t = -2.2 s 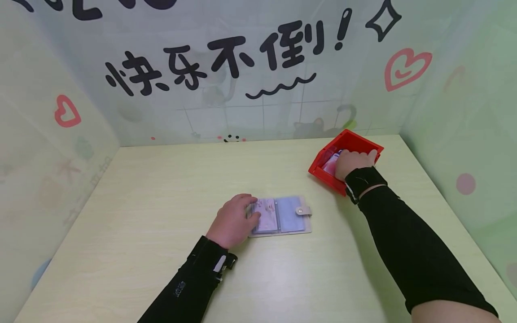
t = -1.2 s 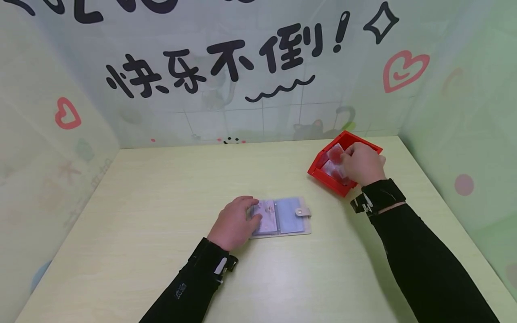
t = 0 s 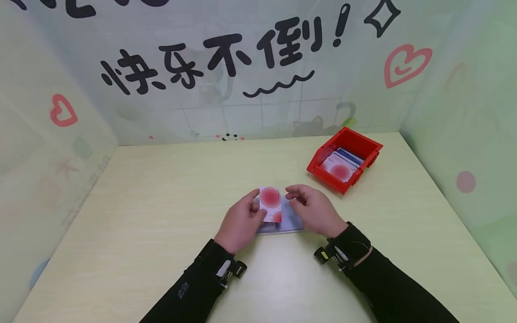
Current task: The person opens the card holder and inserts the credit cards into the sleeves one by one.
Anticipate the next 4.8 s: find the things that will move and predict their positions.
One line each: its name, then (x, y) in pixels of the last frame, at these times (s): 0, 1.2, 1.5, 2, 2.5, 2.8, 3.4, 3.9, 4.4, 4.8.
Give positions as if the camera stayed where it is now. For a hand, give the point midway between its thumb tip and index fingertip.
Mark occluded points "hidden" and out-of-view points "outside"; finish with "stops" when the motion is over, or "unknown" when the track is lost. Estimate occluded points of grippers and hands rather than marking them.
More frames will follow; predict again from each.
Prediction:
left hand: (260, 199) (262, 204) (262, 205) (261, 205) (262, 205) (266, 204) (271, 212) stops
right hand: (283, 196) (289, 206) stops

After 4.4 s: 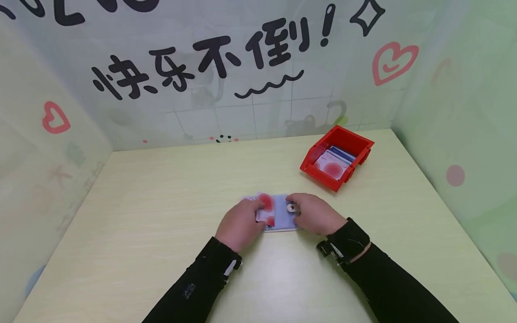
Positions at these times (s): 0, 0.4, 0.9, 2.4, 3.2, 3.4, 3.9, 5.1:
white and pink credit card: (265, 209) (271, 210) (274, 210) (281, 211) (281, 209) (279, 208) (275, 208) (263, 211)
left hand: (262, 213) (264, 214) (266, 216) (274, 217) (250, 210) (250, 211) (251, 211) (251, 206)
right hand: (285, 208) (285, 208) (284, 206) (287, 196) (282, 192) (281, 191) (273, 201) (263, 216)

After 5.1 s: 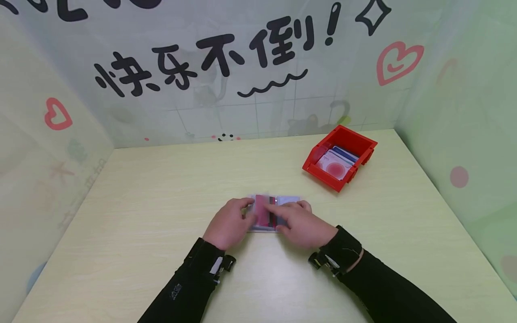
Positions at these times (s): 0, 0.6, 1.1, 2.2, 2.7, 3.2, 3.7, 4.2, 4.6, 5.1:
white and pink credit card: (334, 165) (334, 165) (325, 162) hidden (277, 209) (265, 210) (266, 213) (262, 214) stops
left hand: (253, 205) (256, 212) (255, 213) (256, 213) (256, 213) (259, 212) (260, 213) (259, 212) (260, 212) (258, 204)
right hand: (266, 215) (324, 166) (329, 173) unknown

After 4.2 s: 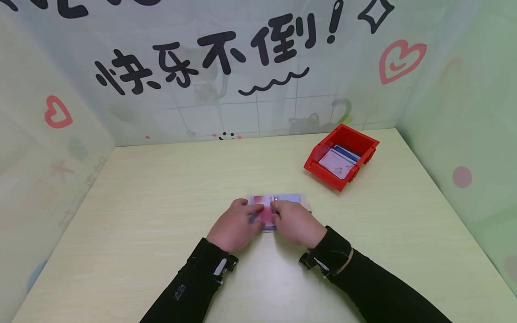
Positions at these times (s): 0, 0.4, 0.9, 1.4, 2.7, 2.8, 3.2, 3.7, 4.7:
left hand: (261, 211) (261, 211) (259, 203) (253, 204) (262, 197) (265, 198) (272, 199) (278, 212) (273, 211)
right hand: (266, 212) (264, 218) (263, 215) (271, 210) (286, 216) (286, 215) (288, 209) (289, 205) (277, 211)

